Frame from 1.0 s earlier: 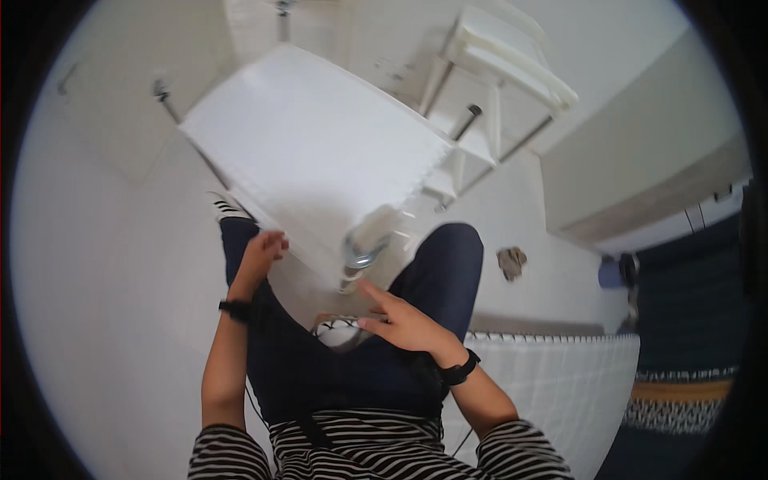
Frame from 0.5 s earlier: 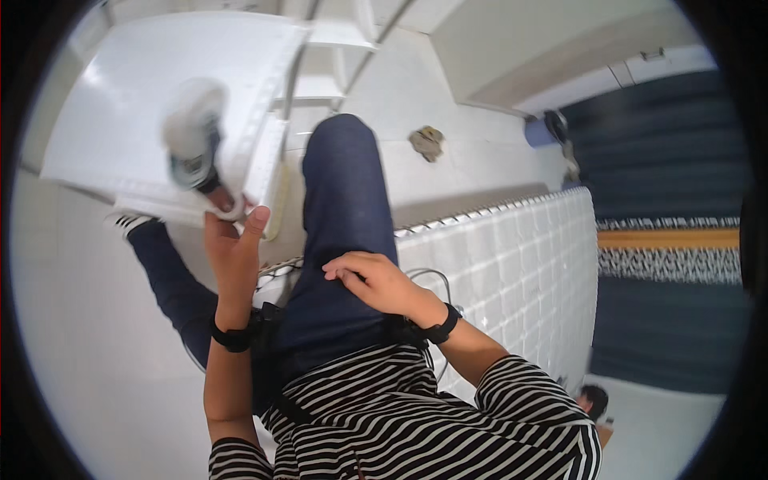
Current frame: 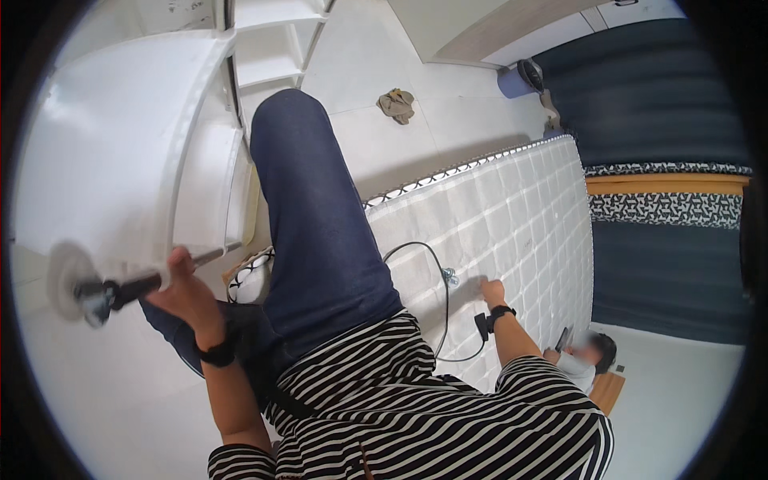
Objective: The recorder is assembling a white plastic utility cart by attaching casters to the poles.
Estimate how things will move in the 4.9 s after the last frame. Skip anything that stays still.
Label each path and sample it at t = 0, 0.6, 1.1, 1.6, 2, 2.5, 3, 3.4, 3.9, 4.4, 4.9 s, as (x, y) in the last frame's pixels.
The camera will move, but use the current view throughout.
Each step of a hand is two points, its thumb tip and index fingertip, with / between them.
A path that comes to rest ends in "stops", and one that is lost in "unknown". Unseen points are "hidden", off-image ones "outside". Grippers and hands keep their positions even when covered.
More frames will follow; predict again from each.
white plastic utility cart with casters: (120, 156) (99, 174) (85, 200) (80, 203) (86, 204) (93, 198) (91, 202) (95, 192) (95, 185) (92, 185) (104, 180)
white caster wheel with metal stem: (450, 277) (465, 219) (300, 20) (225, 19) (215, 25) (212, 38) (199, 34) (203, 35) (200, 22) (197, 22) (188, 3)
left hand: (169, 245)/(155, 250) (120, 311)/(88, 298) (121, 328)/(94, 316) (123, 337)/(93, 322) (133, 331)/(104, 319) (203, 329)/(181, 324) (177, 93)/(156, 92) (186, 74)/(177, 69) (190, 69)/(174, 59) (187, 65)/(170, 61) (184, 53)/(174, 56)
right hand: (482, 276)/(488, 282) (455, 222)/(462, 212) (255, 53)/(252, 7) (191, 54)/(156, 38) (187, 51)/(141, 56) (185, 53)/(140, 61) (166, 61)/(132, 62) (161, 69)/(136, 48) (162, 72)/(130, 34) (161, 77)/(129, 19) (148, 52)/(146, 1)

